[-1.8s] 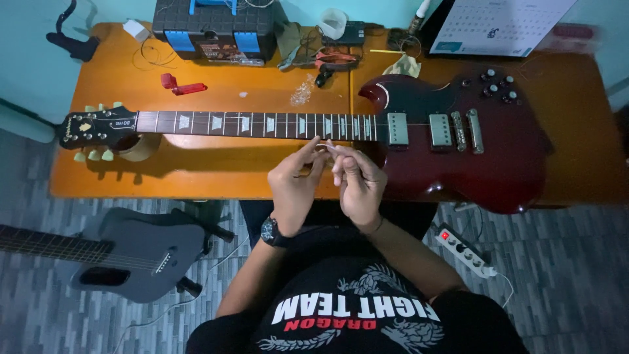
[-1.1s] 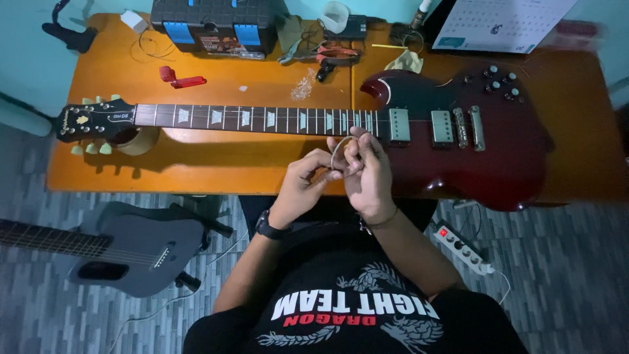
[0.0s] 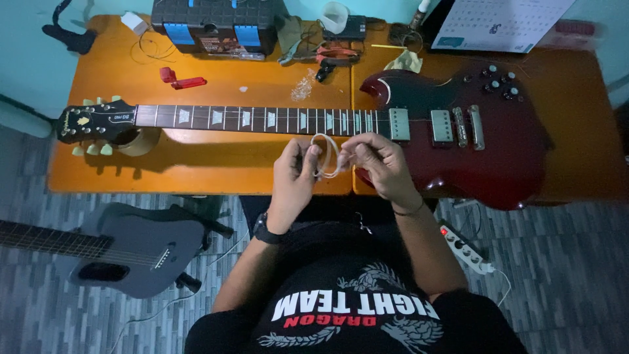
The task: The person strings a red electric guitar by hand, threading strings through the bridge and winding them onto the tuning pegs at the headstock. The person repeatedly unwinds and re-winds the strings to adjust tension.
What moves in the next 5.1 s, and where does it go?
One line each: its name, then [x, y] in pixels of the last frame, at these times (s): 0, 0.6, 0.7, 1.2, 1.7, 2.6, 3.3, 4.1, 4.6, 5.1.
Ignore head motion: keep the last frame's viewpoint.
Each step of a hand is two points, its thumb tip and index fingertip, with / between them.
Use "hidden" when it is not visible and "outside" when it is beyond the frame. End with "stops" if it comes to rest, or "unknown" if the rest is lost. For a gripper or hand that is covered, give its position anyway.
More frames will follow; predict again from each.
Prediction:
coiled guitar string: [325, 156] [324, 146] [322, 144] outside stops
thin metal guitar string: [265, 118] [265, 118] [265, 118] [265, 118] [265, 118] [265, 118] [282, 118] stops
left hand: [312, 150]/[317, 155] [302, 144]/[305, 140] [297, 141]/[300, 137] outside outside [61, 162]/[44, 161] [68, 112]/[72, 111] [35, 100]/[37, 106] [50, 73]/[54, 81] [72, 108]/[77, 106]
right hand: [355, 148]/[344, 146] [336, 149]/[331, 134] [337, 144]/[332, 126] [334, 169]/[323, 158] [336, 171]/[325, 160] [305, 137]/[302, 119] [104, 118]/[96, 115] [88, 109]/[91, 109] [89, 111]/[76, 97] [80, 108]/[58, 88]

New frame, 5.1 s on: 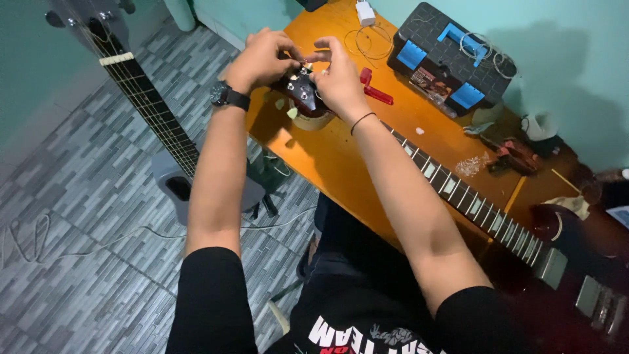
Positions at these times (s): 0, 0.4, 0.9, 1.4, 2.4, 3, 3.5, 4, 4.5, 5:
thin metal guitar string: [434, 174] [437, 174] [438, 176] [440, 178] [440, 173] [437, 170] [366, 111] [366, 104] stops
left hand: [295, 62]/[299, 62] [293, 50]/[294, 53] [289, 50]/[288, 49] [290, 49]/[292, 50] [274, 58]/[273, 58] [276, 47]/[276, 51] stops
right hand: [314, 73]/[313, 47] [319, 59]/[313, 47] [308, 73]/[317, 74] [312, 72]/[310, 67] [321, 82]/[305, 76] [292, 81]/[293, 87] [316, 37]/[312, 39] [304, 60]/[296, 60] [296, 58]/[296, 62] [294, 56]/[301, 63]

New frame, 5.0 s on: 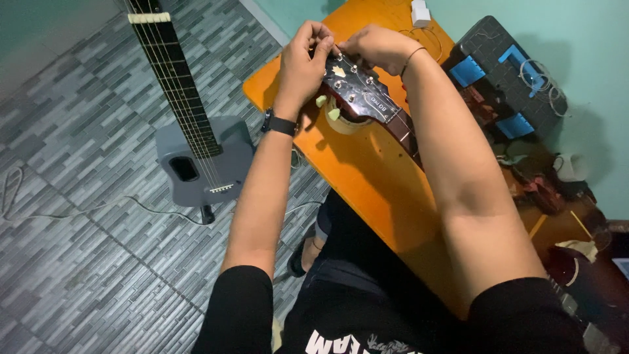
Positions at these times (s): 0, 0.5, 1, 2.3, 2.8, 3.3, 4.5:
thin metal guitar string: [399, 112] [393, 106] [411, 129] [393, 113] [410, 132] [412, 133] [358, 69]
left hand: [328, 38]/[328, 42] [328, 36]/[329, 41] [331, 33]/[329, 36] [322, 45]/[323, 47] [324, 32]/[321, 36] [322, 29]/[324, 32] [347, 38]/[349, 37]
right hand: [341, 47]/[348, 57] [340, 45]/[352, 51] [341, 47]/[345, 52] [335, 42]/[345, 48] [341, 47]/[348, 57] [348, 29]/[345, 46] [340, 54]/[347, 62]

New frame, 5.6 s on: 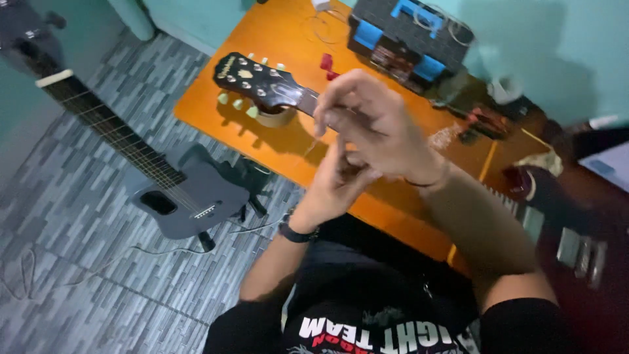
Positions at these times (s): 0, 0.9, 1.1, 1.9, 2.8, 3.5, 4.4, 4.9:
thin metal guitar string: [319, 138] [556, 196] [549, 193] [579, 203] [578, 197] outside outside outside
left hand: [375, 171]/[365, 143] [597, 263]/[609, 256] [590, 240]/[593, 245] [571, 254]/[587, 245] [589, 244]/[590, 244] [573, 242]/[581, 241] [602, 276]/[601, 262] [543, 279]/[538, 290]
right hand: [330, 114]/[324, 108] outside outside outside [596, 276]/[609, 240] outside outside outside

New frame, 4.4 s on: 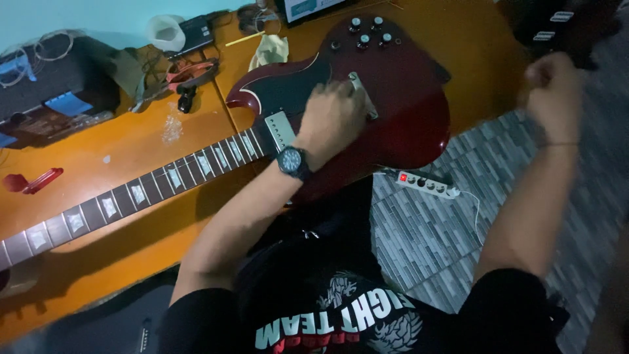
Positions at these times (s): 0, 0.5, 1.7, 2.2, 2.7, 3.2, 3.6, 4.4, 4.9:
thin metal guitar string: [452, 87] [372, 129] [207, 224] [224, 231] [230, 244] [232, 246] [214, 261] [190, 231] [204, 232]
left hand: [372, 113]/[365, 99] [279, 211]/[294, 214] [187, 250]/[196, 254] [196, 265]/[205, 272] [222, 266]/[222, 269] [200, 272]/[220, 276] [189, 258]/[202, 264] [125, 262]/[144, 267] [195, 246]/[196, 241]
right hand: [531, 80]/[530, 69] [493, 22]/[499, 27] [307, 166]/[310, 133] [245, 227]/[241, 224] [244, 272]/[267, 268] [253, 211]/[248, 208] [230, 235]/[222, 228] [233, 199]/[228, 201] [230, 236]/[243, 235]

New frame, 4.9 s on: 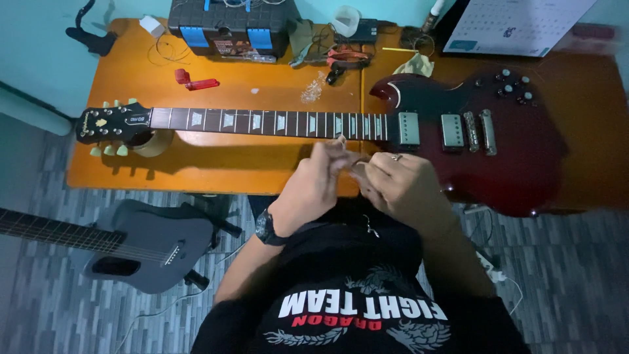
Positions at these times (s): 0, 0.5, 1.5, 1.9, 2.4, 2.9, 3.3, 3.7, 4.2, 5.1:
thin metal guitar string: [346, 157] [359, 168] [338, 153] [327, 140] [328, 142] [329, 131] [332, 131] [331, 136] [331, 139] [348, 142]
left hand: [345, 159]/[345, 158] [348, 169]/[358, 169] [323, 165]/[326, 168] [312, 152]/[316, 153] [302, 140]/[307, 142] [308, 142]/[315, 141] [307, 140]/[312, 140] [307, 145]/[312, 147] [304, 145]/[311, 147] [327, 163]/[336, 167]
right hand: [356, 173]/[364, 178] [375, 153]/[374, 151] [352, 175]/[353, 167] [336, 181]/[335, 174] [339, 162]/[337, 162] [332, 169]/[331, 167] [335, 154]/[335, 152] [342, 156]/[342, 154] [338, 167]/[336, 163] [354, 152]/[348, 141]

